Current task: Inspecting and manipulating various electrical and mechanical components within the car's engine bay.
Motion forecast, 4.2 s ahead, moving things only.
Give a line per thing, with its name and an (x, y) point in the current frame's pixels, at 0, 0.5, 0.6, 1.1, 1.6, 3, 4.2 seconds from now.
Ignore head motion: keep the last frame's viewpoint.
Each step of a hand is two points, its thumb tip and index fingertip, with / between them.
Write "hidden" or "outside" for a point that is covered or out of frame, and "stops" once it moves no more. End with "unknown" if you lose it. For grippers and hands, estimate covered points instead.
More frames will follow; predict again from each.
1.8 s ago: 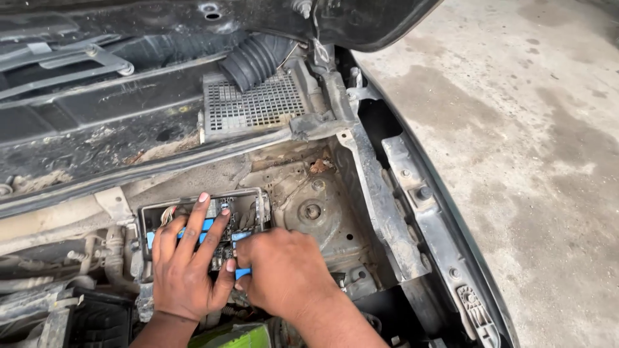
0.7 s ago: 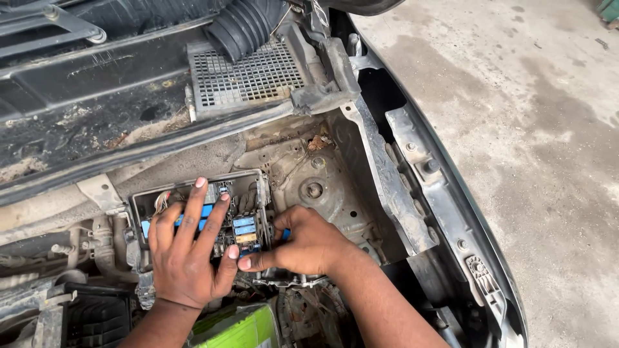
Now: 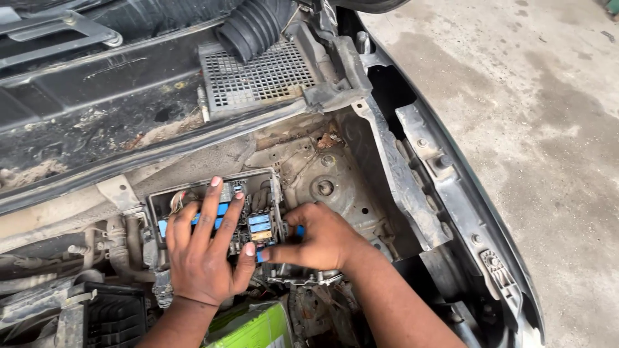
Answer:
small blue relay: (300, 231) (299, 230) (300, 230) (296, 226) (292, 228) (220, 242) (270, 204)
left hand: (251, 238)/(239, 196) (248, 239)/(237, 198) (247, 239)/(235, 197) (213, 237)/(204, 198) (133, 131)/(132, 156) (130, 131)/(128, 155) (132, 137)/(135, 162)
right hand: (265, 261)/(287, 247) (280, 253)/(283, 237) (279, 252)/(283, 238) (272, 245)/(278, 223) (271, 246)/(283, 214) (217, 258)/(207, 226) (286, 199)/(265, 191)

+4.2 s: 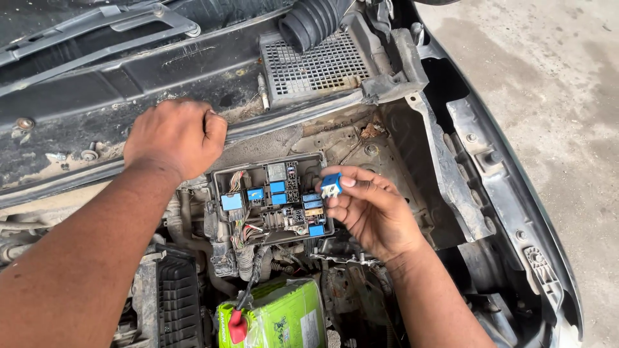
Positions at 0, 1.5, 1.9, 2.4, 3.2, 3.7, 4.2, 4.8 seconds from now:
small blue relay: (331, 184) (302, 218) (299, 221) (300, 216) stops
left hand: (207, 116)/(204, 140) (212, 117)/(208, 135) (212, 117)/(203, 140) (215, 117)/(207, 136) (215, 116)/(208, 136) (217, 115)/(207, 135) (219, 112)/(212, 131) (216, 114)/(213, 126)
right hand: (347, 180)/(326, 172) (303, 233)/(296, 211) (303, 234)/(298, 216) (296, 226)/(336, 182) (301, 220)/(316, 201) (297, 222)/(311, 197) (297, 219)/(314, 203) (299, 220)/(320, 199)

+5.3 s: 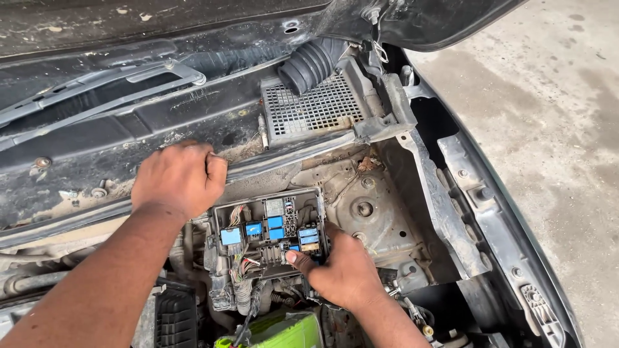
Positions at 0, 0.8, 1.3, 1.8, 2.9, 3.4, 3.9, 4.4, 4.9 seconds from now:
small blue relay: (294, 249) (297, 263) (297, 263) (297, 263) (297, 263) (297, 263) (297, 263) hidden hidden
left hand: (210, 157)/(207, 168) (209, 161)/(204, 172) (185, 157)/(184, 166) outside (214, 271)/(162, 258) (243, 276)/(234, 255) (251, 275)/(240, 256) (244, 280)/(245, 268) (211, 261)/(230, 266)

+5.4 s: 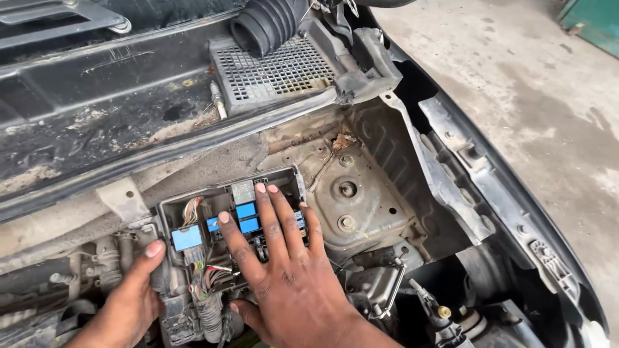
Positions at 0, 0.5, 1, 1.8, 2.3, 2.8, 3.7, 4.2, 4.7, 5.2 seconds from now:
left hand: (159, 238)/(178, 236) (192, 246)/(201, 257) (202, 256)/(182, 240) (197, 265)/(139, 231) (213, 229)/(151, 240) (214, 224)/(145, 229) (203, 231)/(165, 202) (204, 235)/(152, 205) (202, 224)/(151, 203) (205, 222)/(155, 206)
right hand: (231, 305)/(229, 214) (244, 314)/(226, 216) (245, 314)/(226, 214) (238, 304)/(222, 217) (241, 307)/(229, 220) (238, 297)/(223, 216) (246, 263)/(238, 209) (260, 247)/(254, 198) (252, 290)/(255, 206) (247, 288)/(254, 220)

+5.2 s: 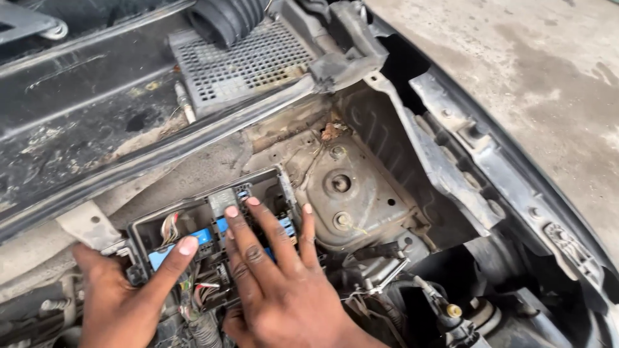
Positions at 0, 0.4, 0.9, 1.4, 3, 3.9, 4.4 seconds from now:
left hand: (183, 245)/(126, 232) (182, 248)/(128, 235) (187, 255)/(129, 228) (186, 248)/(126, 232) (187, 252)/(100, 250) (187, 243)/(102, 238) (188, 247)/(116, 224)
right hand: (232, 319)/(233, 242) (236, 317)/(228, 245) (244, 289)/(243, 249) (245, 301)/(248, 272) unknown

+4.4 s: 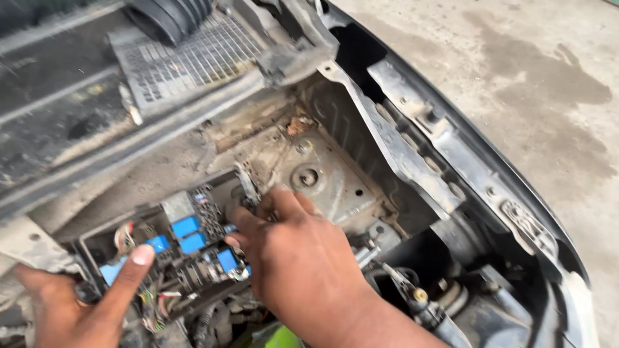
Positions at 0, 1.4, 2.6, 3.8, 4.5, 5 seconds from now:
left hand: (139, 254)/(55, 237) (140, 248)/(57, 237) (184, 274)/(54, 261) (195, 266)/(28, 256) (195, 258)/(29, 249) (198, 262)/(29, 254)
right hand: (236, 241)/(233, 211) (232, 255)/(218, 214) (243, 263)/(227, 207) (250, 258)/(240, 206) (248, 259)/(237, 208) (243, 266)/(250, 205)

